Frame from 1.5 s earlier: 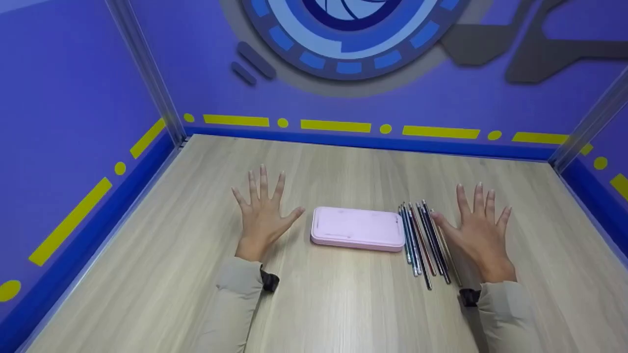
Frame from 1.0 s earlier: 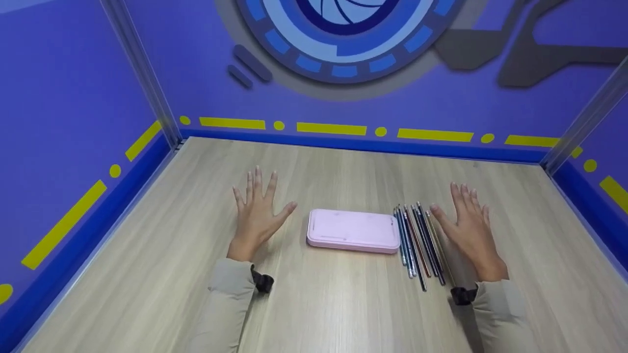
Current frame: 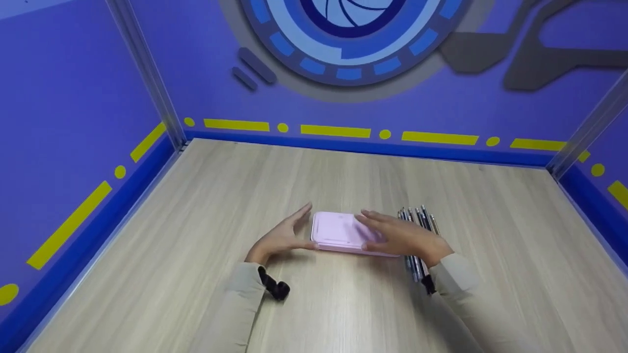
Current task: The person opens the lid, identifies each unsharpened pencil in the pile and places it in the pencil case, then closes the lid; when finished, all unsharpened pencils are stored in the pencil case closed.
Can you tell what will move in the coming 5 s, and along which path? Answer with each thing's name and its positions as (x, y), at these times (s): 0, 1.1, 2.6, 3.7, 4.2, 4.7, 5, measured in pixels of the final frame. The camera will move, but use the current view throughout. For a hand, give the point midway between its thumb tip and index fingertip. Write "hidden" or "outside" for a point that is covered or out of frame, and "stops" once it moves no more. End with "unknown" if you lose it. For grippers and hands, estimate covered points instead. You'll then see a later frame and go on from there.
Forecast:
pink pencil case: (355, 232) (355, 231) (355, 233) (356, 225) (356, 219) stops
right hand: (363, 233) (354, 242) (384, 231) (395, 201) (398, 190) (409, 181) (403, 182)

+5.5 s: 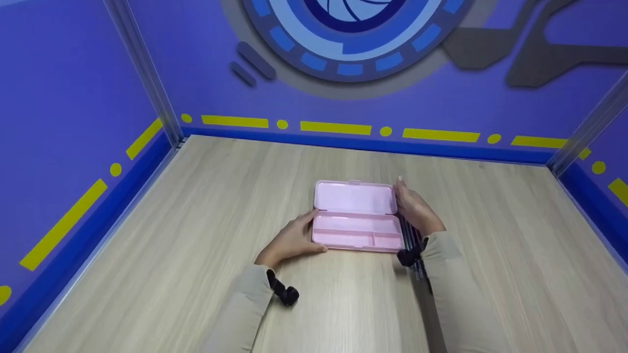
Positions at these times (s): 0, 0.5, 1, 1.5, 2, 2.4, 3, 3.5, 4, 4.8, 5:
yellow pencil: hidden hidden (447, 251) (448, 252) (448, 248) (449, 242) (430, 219) (395, 210) (369, 213) (359, 219) (358, 229)
right hand: (400, 185) (405, 193) (436, 217) (447, 247) (447, 244) (444, 239) (427, 219) (396, 214) (371, 218) (357, 221) (359, 220)

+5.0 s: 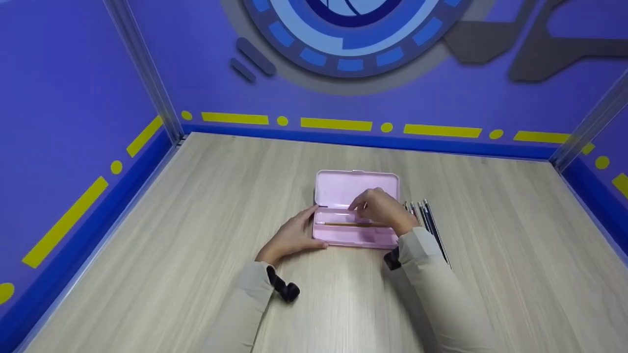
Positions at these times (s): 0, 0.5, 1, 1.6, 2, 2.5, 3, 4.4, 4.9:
dark pencil with white eraser: (439, 240) (439, 240) (439, 240) (439, 240) (439, 240) (438, 242) (440, 239) (428, 210) (403, 205)
right hand: (360, 216) (363, 217) (387, 214) (417, 214) (431, 219) (439, 233) (441, 234) (430, 215) (407, 210)

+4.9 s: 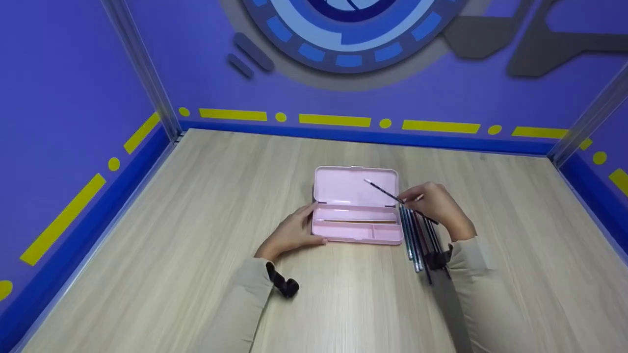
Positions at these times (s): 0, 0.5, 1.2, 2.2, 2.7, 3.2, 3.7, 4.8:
dark pencil with white eraser: (401, 201) (375, 204) (362, 210) (358, 217) stops
right hand: (406, 206) (382, 209) (365, 215) (365, 219) (371, 218) (388, 216) (405, 214) (434, 228)

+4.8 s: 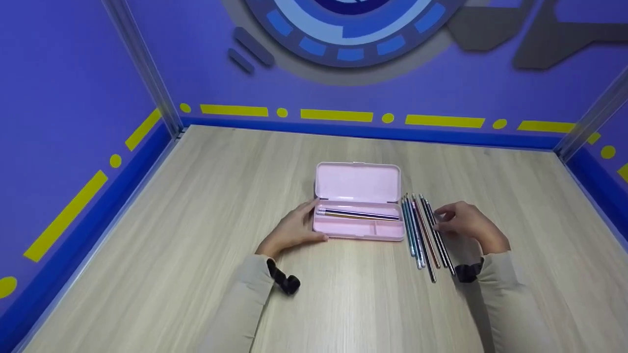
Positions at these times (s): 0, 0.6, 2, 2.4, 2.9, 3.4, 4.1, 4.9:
dark blue pencil: (439, 235) (442, 233) (440, 215) (428, 202) (398, 192) (372, 194) (363, 201) (359, 207)
right hand: (437, 225) (437, 224) (435, 206) (421, 195) (393, 192) (366, 194) (354, 202) (358, 205)

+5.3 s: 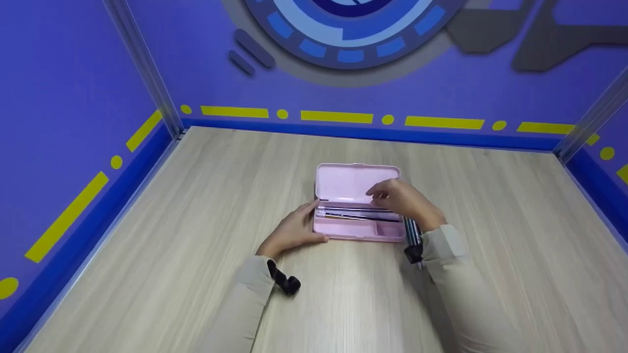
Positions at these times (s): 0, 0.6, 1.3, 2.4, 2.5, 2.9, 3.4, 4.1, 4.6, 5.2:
black pencil: (434, 233) (434, 233) (434, 232) (431, 215) (428, 210) (415, 199) (392, 192) (367, 198) (364, 203) (358, 213)
right hand: (375, 204) (413, 206) (431, 226) (427, 210) (425, 207) (413, 199) (391, 194) (365, 202) (361, 206) (368, 208)

